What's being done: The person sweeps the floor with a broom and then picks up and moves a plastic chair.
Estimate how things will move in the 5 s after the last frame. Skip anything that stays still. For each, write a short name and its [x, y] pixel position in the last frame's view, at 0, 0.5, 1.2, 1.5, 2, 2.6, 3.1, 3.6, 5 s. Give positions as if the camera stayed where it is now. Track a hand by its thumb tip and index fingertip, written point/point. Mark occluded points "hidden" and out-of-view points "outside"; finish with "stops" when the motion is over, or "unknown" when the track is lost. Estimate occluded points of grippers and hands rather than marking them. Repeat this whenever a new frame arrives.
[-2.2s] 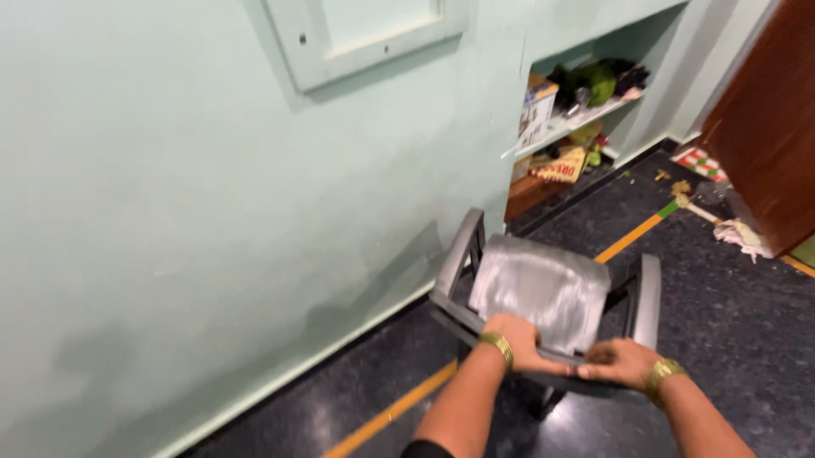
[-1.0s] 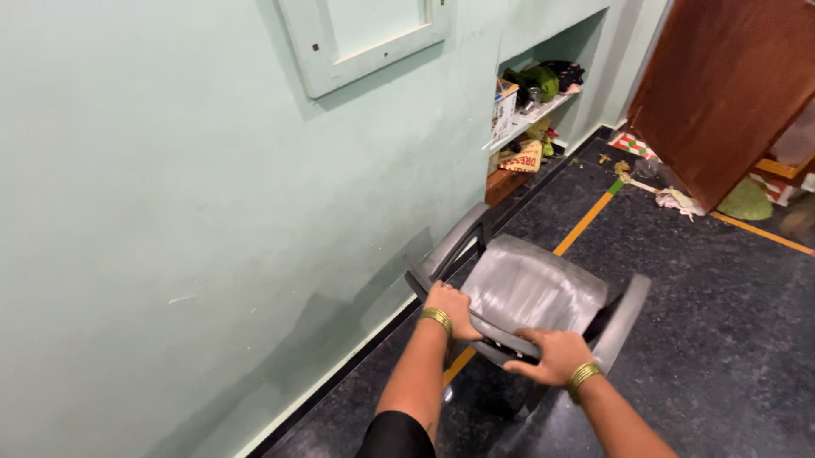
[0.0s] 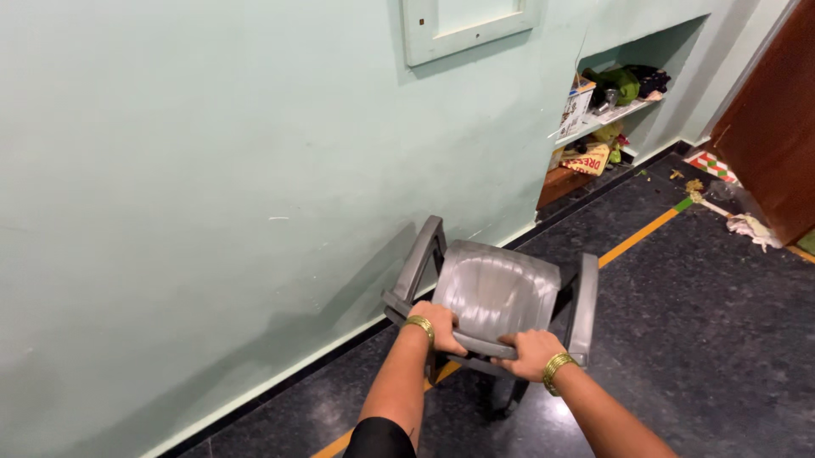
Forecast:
gray plastic chair: [494, 305] [486, 300] [469, 294] [477, 294] [467, 309] [480, 350] [449, 381] [383, 365] [367, 361]
left hand: [463, 359]/[452, 330] [442, 343]/[444, 312] [421, 334]/[422, 306] [436, 343]/[431, 314] [505, 374]/[470, 354] [433, 408]/[427, 372] outside/[428, 428] [315, 421]/[325, 387] [317, 451]/[328, 406]
right hand: [495, 366]/[504, 347] [465, 348]/[490, 337] [448, 340]/[468, 326] [465, 339]/[480, 332] [529, 354]/[543, 337] [465, 404]/[499, 402] [487, 444]/[517, 433] [334, 420]/[379, 414] [344, 422]/[387, 419]

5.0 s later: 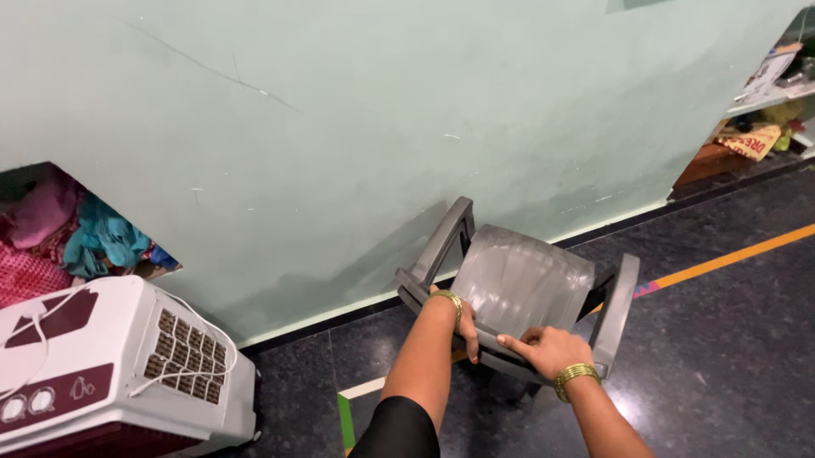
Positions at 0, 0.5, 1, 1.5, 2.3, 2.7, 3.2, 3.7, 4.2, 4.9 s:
gray plastic chair: [516, 295] [505, 305] [467, 332] [414, 324] [399, 306] [388, 301] [372, 300] [364, 307] [362, 302] [357, 293]
left hand: [470, 360]/[464, 329] [464, 367]/[466, 328] [397, 369]/[408, 340] [356, 352]/[363, 333] [364, 366]/[368, 329] [357, 374]/[363, 335] [340, 344]/[362, 326] [302, 321]/[326, 306] stops
right hand: [498, 341]/[526, 348] [489, 349]/[520, 361] [411, 374]/[451, 386] [364, 360]/[404, 377] [360, 333]/[370, 333] [360, 352]/[373, 326] [326, 341]/[367, 338] [304, 321]/[327, 330] [306, 321]/[328, 322] [305, 323]/[322, 320]

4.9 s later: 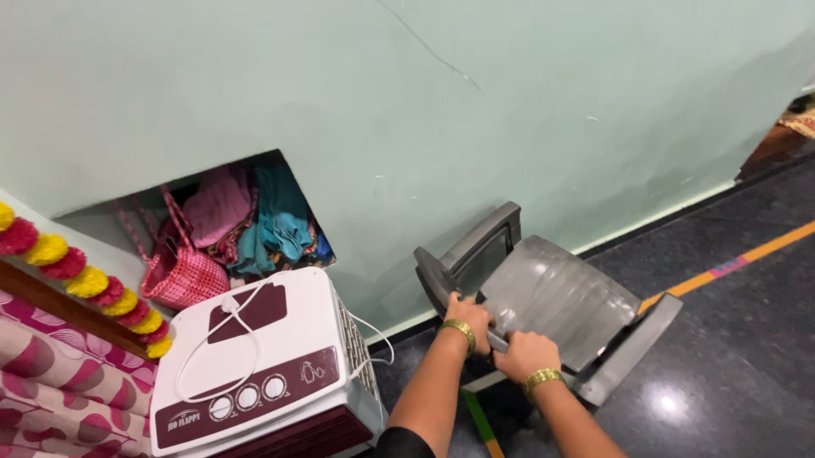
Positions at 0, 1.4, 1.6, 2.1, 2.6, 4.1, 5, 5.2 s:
gray plastic chair: [535, 308] [507, 307] [494, 288] [474, 285] [469, 279] [451, 261] [465, 277] [439, 234]
left hand: [484, 348]/[490, 328] [437, 295]/[453, 291] [415, 276]/[431, 273] [401, 271]/[414, 262] [390, 261]/[403, 259] [350, 260]/[389, 230] [422, 271]/[425, 238] [453, 273]/[456, 235]
right hand: [498, 350]/[507, 343] [442, 316]/[460, 317] [418, 291]/[435, 294] [401, 291]/[419, 274] [402, 302]/[418, 274] [379, 282]/[397, 255] [463, 271]/[477, 244] [479, 273]/[492, 246]

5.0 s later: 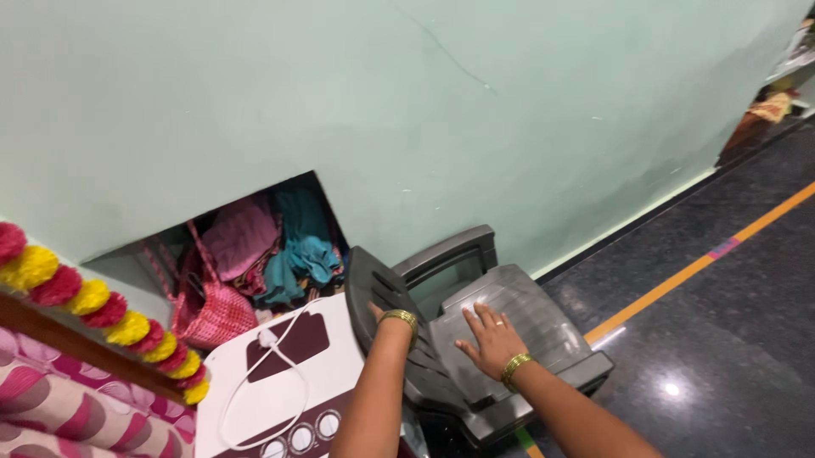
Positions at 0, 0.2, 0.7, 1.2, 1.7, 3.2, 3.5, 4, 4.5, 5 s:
gray plastic chair: [458, 343] [427, 299] stops
left hand: [409, 345]/[407, 303] [445, 346]/[442, 299] [496, 357]/[474, 311] [553, 338]/[528, 290] [560, 288]/[529, 246] [513, 255]/[476, 221] [543, 244]/[509, 209] [605, 201]/[568, 171] [621, 193]/[595, 176] [623, 200]/[601, 181]
right hand: [457, 344]/[467, 308] [476, 345]/[485, 309] [518, 368]/[521, 327] [569, 330]/[572, 289] [577, 275]/[577, 240] [528, 226]/[516, 194] [557, 212]/[548, 182] [611, 188]/[606, 158] [640, 193]/[636, 166] [637, 201]/[635, 175]

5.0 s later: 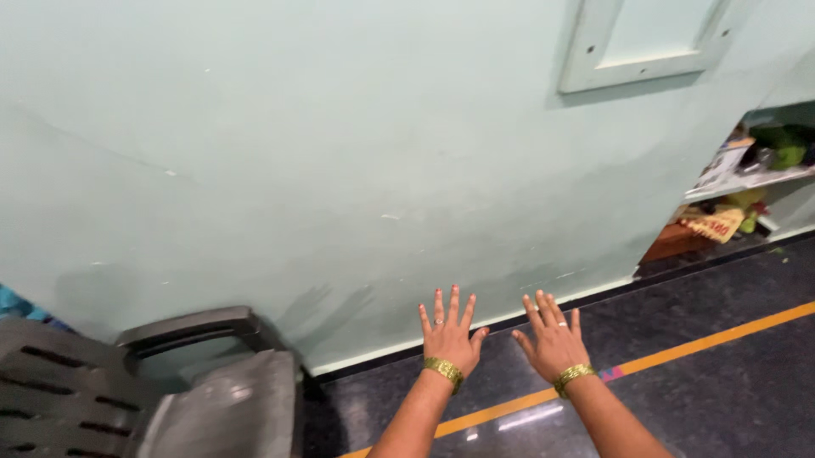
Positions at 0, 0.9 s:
left hand: [485, 332]/[472, 296] [617, 381]/[604, 341]
right hand: [515, 334]/[527, 297] [635, 383]/[650, 341]

